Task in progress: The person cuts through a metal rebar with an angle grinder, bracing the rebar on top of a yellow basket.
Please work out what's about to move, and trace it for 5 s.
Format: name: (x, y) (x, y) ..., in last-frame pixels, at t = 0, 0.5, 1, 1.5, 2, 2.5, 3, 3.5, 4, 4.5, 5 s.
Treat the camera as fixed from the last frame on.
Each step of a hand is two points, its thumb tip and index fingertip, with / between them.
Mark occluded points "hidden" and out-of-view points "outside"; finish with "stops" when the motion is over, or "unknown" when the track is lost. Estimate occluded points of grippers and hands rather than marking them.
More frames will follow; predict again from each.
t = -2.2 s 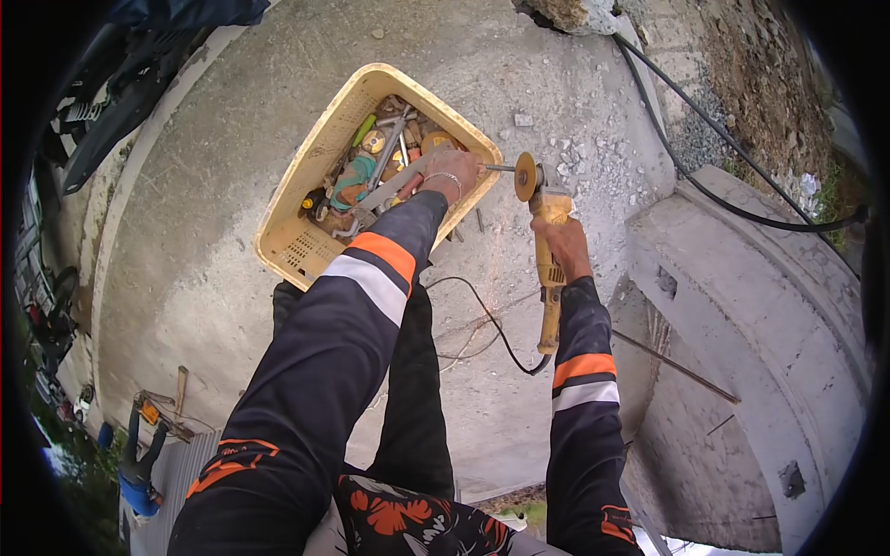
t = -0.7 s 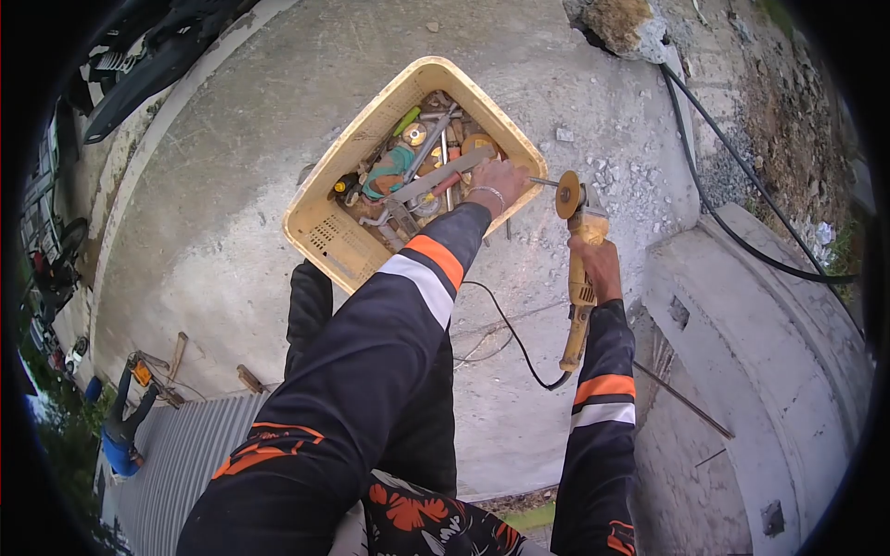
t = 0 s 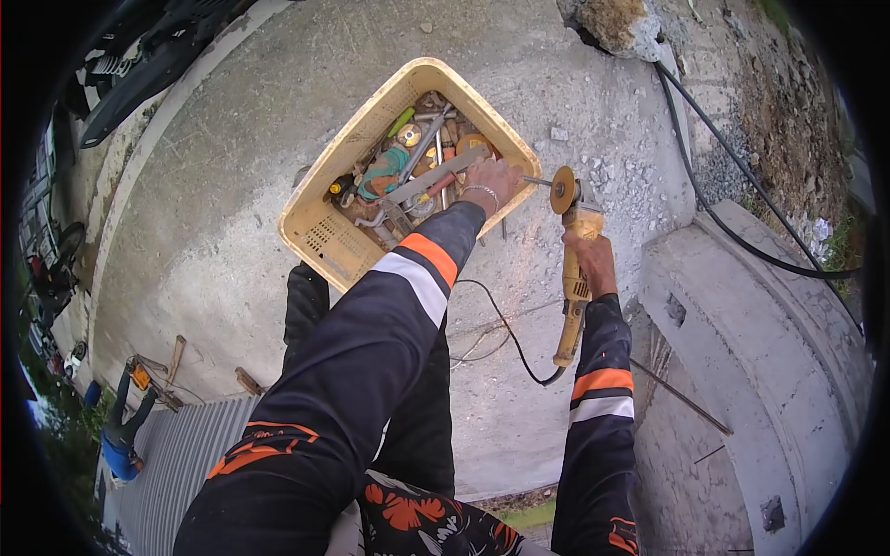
yellow angle grinder: (577, 260) (577, 259) (577, 259) (575, 263) (577, 259) (576, 261) (576, 260) (577, 257) (574, 265) (576, 256) (566, 292)
right hand: (567, 238)/(573, 244) (569, 237)/(574, 246) (570, 236)/(575, 245) (566, 243)/(573, 250) (567, 237)/(575, 244) (566, 240)/(573, 246) (566, 240)/(574, 247) (569, 235)/(575, 245) (562, 245)/(571, 253) (567, 233)/(575, 242) (564, 272)/(562, 280)

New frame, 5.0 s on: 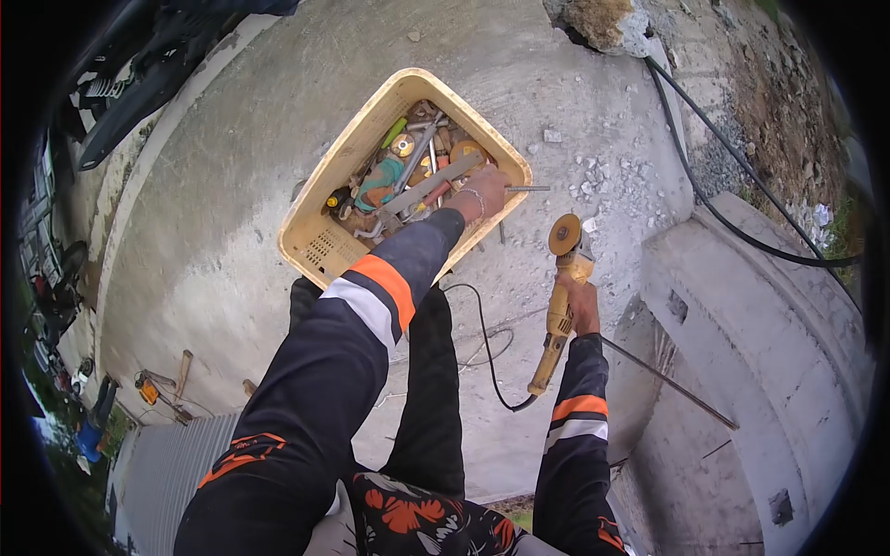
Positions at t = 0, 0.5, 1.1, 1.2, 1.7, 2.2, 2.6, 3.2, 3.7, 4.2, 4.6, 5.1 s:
yellow angle grinder: (563, 296) (567, 283) (564, 270) (563, 269) (564, 262) (563, 262) (563, 267) (563, 267) (563, 266) (561, 271) (565, 259) (562, 262)
right hand: (560, 276)/(559, 283) (561, 263)/(564, 264) (553, 251)/(560, 252) (553, 250)/(560, 252) (552, 242)/(561, 244) (553, 241)/(561, 246) (552, 248)/(562, 252) (550, 248)/(560, 252) (549, 246)/(560, 250) (549, 250)/(560, 255) (555, 236)/(562, 244) (550, 242)/(563, 248)

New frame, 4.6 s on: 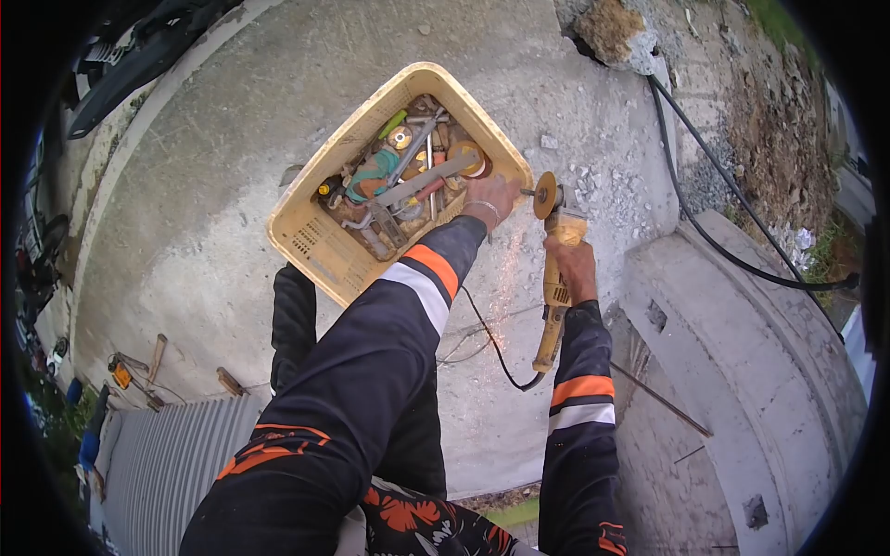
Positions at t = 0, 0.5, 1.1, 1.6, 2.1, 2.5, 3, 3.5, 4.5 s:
yellow angle grinder: (559, 264) (556, 267) (556, 271) (558, 264) (556, 269) (552, 278) (558, 270) (555, 309) (440, 471)
left hand: (512, 191)/(512, 190) (510, 191)/(513, 190) (509, 192)/(514, 189) (509, 192)/(514, 189) (511, 192)/(512, 188) (512, 194)/(512, 190) (511, 192)/(513, 190) (518, 204)/(511, 199) (365, 325)/(355, 308)
right hand: (551, 241)/(557, 249) (547, 248)/(557, 253) (546, 251)/(554, 256) (549, 241)/(556, 249) (547, 249)/(556, 255) (542, 257)/(554, 263) (549, 248)/(558, 255) (552, 290)/(550, 295) (461, 467)/(452, 461)

